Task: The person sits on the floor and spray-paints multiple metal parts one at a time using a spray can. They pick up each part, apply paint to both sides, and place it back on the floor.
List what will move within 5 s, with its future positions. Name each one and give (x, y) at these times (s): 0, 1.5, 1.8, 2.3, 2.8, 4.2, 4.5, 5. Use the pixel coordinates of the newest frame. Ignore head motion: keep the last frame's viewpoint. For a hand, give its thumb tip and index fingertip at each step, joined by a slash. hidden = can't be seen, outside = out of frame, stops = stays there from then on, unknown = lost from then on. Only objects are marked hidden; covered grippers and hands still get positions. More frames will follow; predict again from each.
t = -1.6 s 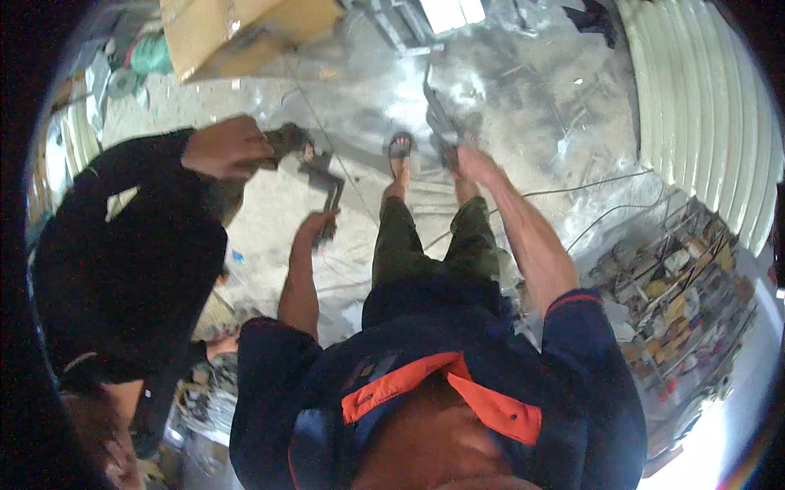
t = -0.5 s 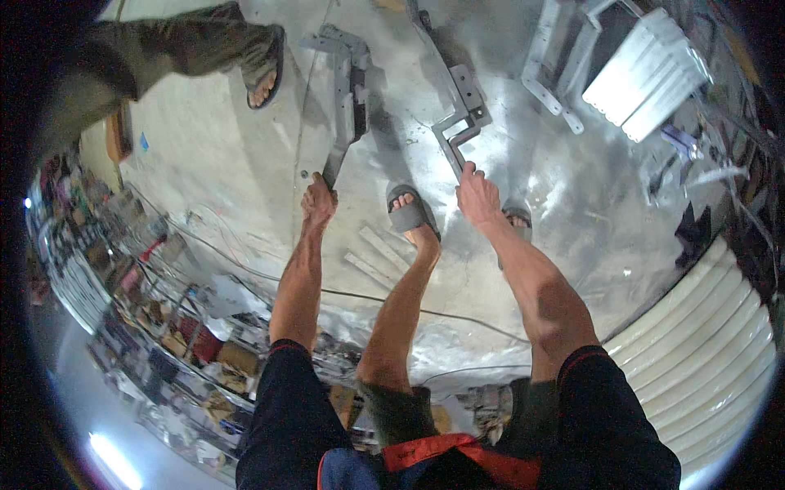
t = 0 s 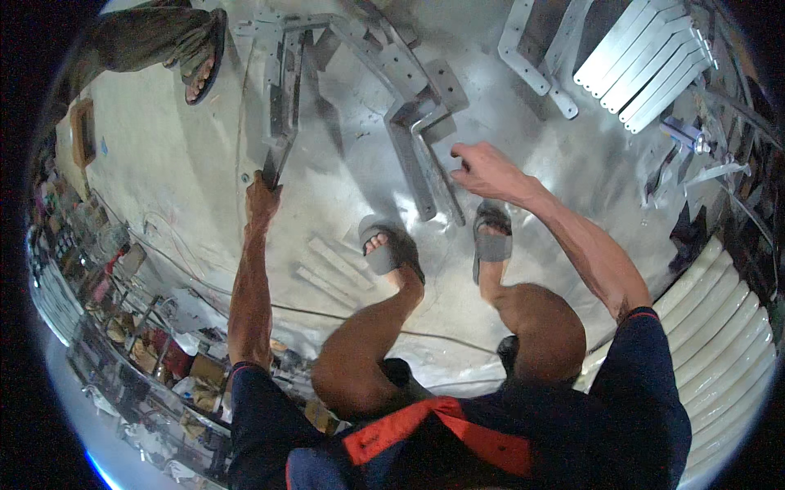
spray paint can: (682, 134) (573, 168) (597, 202) (612, 260) (530, 207) (530, 297) (547, 294) (580, 218)
bent metal bracket: (437, 104) (437, 104) (437, 104) (437, 104) (396, 108) outside outside outside
bent metal bracket: (402, 92) (402, 95) (357, 110) (339, 138) stops
bunch of bent metal brackets: (282, 92) (269, 160) stops
left hand: (279, 185)/(264, 172) (438, 175)/(438, 171) (328, 188)/(332, 184) (373, 188)/(376, 176) (370, 192)/(361, 181) unknown
right hand: (457, 170)/(457, 157) (594, 143)/(576, 133) (615, 173)/(618, 133) (628, 242)/(638, 179) (569, 192)/(544, 159) (556, 310)/(577, 205) (539, 277)/(654, 265) (572, 183)/(695, 180)

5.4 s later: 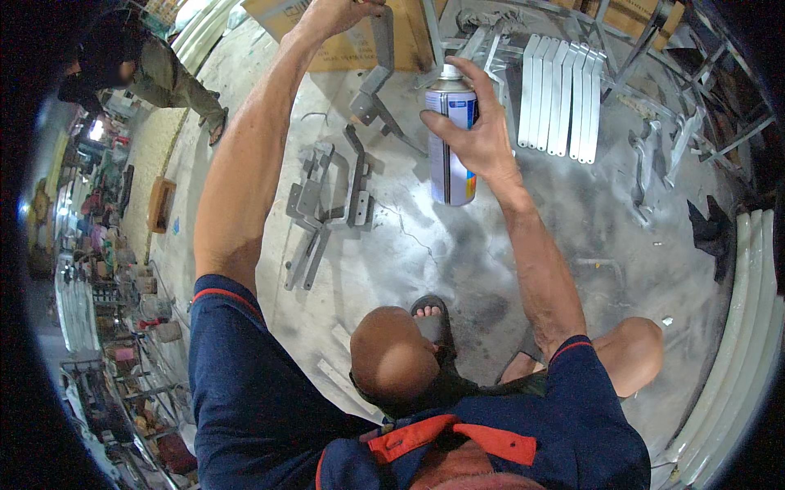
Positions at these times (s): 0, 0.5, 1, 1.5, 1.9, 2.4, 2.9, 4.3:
spray paint can: (451, 138) (464, 224) (428, 119) (441, 116) (448, 197) (471, 208) (450, 124) (443, 136)
left hand: (377, 11)/(378, 4) (369, 15)/(366, 7) (357, 20)/(354, 14) (361, 20)/(356, 14) (360, 17)/(359, 12) (383, 12)/(378, 7) (377, 14)/(372, 10) (365, 15)/(361, 12)
right hand: (429, 114)/(452, 61) (443, 199)/(468, 163) (403, 110)/(420, 61) (422, 99)/(440, 56) (432, 177)/(451, 131) (460, 186)/(464, 135) (422, 108)/(449, 49) (418, 126)/(435, 74)

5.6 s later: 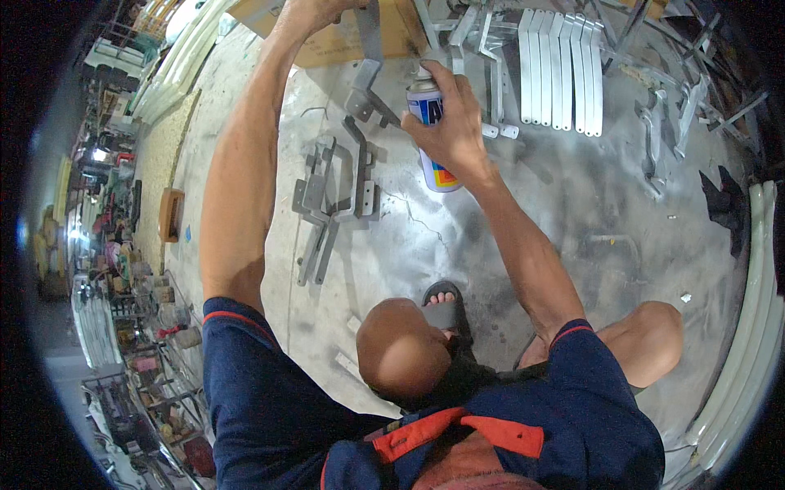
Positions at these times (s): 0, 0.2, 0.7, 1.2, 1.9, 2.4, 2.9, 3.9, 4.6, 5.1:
spray paint can: (432, 129) (423, 179) (415, 119) (413, 146) (397, 169) (409, 188) (415, 162) (477, 193) (473, 192) (466, 180)
bent metal bracket: (362, 98) (360, 100) (362, 102) (360, 104) (358, 112) (359, 115) (355, 108) (353, 102) (352, 98) (349, 96)
left hand: (364, 2)/outside outside outside outside/(346, 0) outside/(334, 1) outside/(326, 2) outside/(325, 1) outside (329, 2)/outside (331, 1)/(322, 1)
right hand: (412, 129)/(425, 79) (399, 161)/(403, 111) (392, 111)/(404, 54) (386, 126)/(391, 68) (379, 168)/(378, 118) (393, 182)/(389, 139) (401, 159)/(397, 117) (456, 181)/(453, 143) (455, 179)/(454, 143) (447, 167)/(446, 129)

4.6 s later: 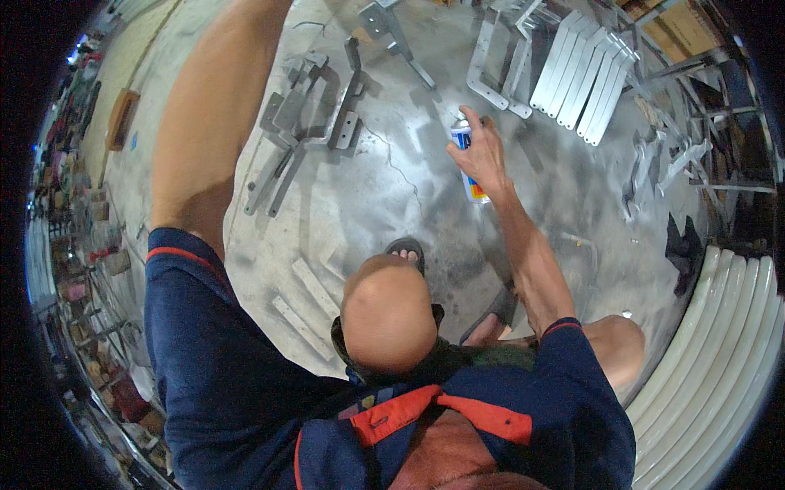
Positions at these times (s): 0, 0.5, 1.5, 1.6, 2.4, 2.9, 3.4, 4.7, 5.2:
spray paint can: (469, 160) (467, 146) (475, 103) (488, 67) (500, 53) (514, 79) (505, 92) (475, 91) (438, 70)
bent metal bracket: (381, 22) (379, 19) outside outside outside outside outside (401, 2) (400, 15)
right hand: (453, 141)/(465, 105) (451, 127)/(464, 89) (453, 85)/(478, 39) (465, 53)/(496, 3) (479, 40)/outside (488, 47)/outside (486, 77)/(507, 30) (450, 73)/(487, 32) (420, 78)/(452, 35)

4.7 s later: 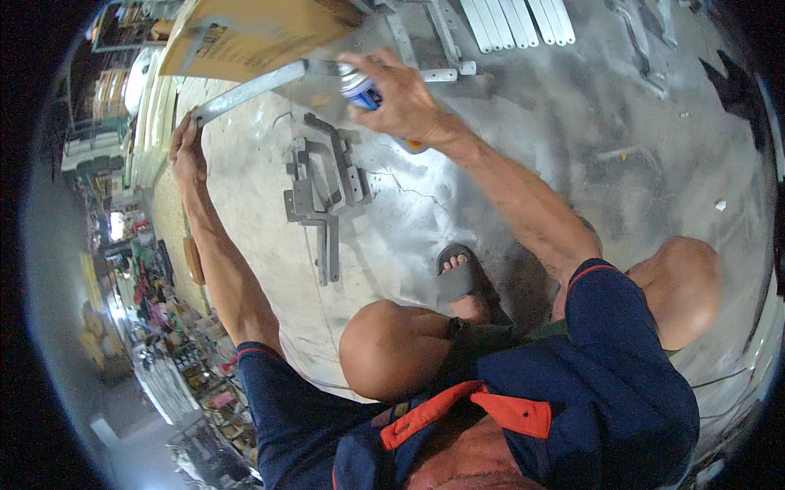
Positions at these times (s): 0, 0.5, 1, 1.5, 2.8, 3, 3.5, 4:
spray paint can: (379, 107) (341, 115) (371, 109) (412, 106) (440, 100) (410, 77) (442, 101) (464, 113)
bent metal bracket: (304, 69) (319, 74) (312, 74) (318, 76) (324, 71) (326, 70) (328, 72) (325, 77)
left hand: (191, 122)/(190, 113) (185, 137)/(184, 126) (189, 143)/(188, 132) (194, 149)/(192, 138) (198, 137)/(197, 125) (198, 138)/(197, 126) (199, 142)/(197, 130) (198, 147)/(196, 136)
right hand: (350, 110)/(338, 58) (339, 129)/(319, 87) (364, 119)/(346, 78) (391, 104)/(388, 59) (407, 102)/(374, 66) (388, 83)/(357, 43) (409, 103)/(380, 66) (435, 116)/(416, 77)

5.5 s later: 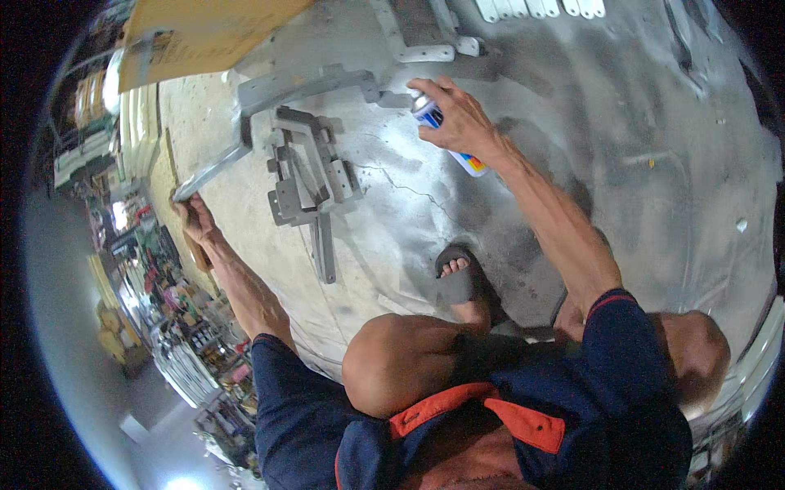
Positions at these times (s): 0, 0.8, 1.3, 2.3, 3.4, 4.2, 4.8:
spray paint can: (446, 134) (371, 132) (226, 183) (339, 155) (503, 196) (471, 236) (473, 229)
bent metal bracket: (272, 92) (288, 64) (283, 83) (303, 62) (341, 11) (317, 31) (317, 31)
bent metal bracket: (336, 181) (336, 181) (336, 181) (336, 181) (336, 181) (336, 181) (293, 195)
left hand: (176, 207)/(171, 194) (166, 177)/(163, 167) (160, 153)/(157, 140) (158, 144)/(156, 131) outside (355, 273)/(358, 275) (258, 257)/(259, 262)
right hand: (418, 128)/(406, 81) (368, 141)/(324, 104) (223, 184)/(130, 185) (332, 157)/(256, 114) (481, 178)/(496, 120) (448, 223)/(445, 175) (448, 217)/(451, 166)

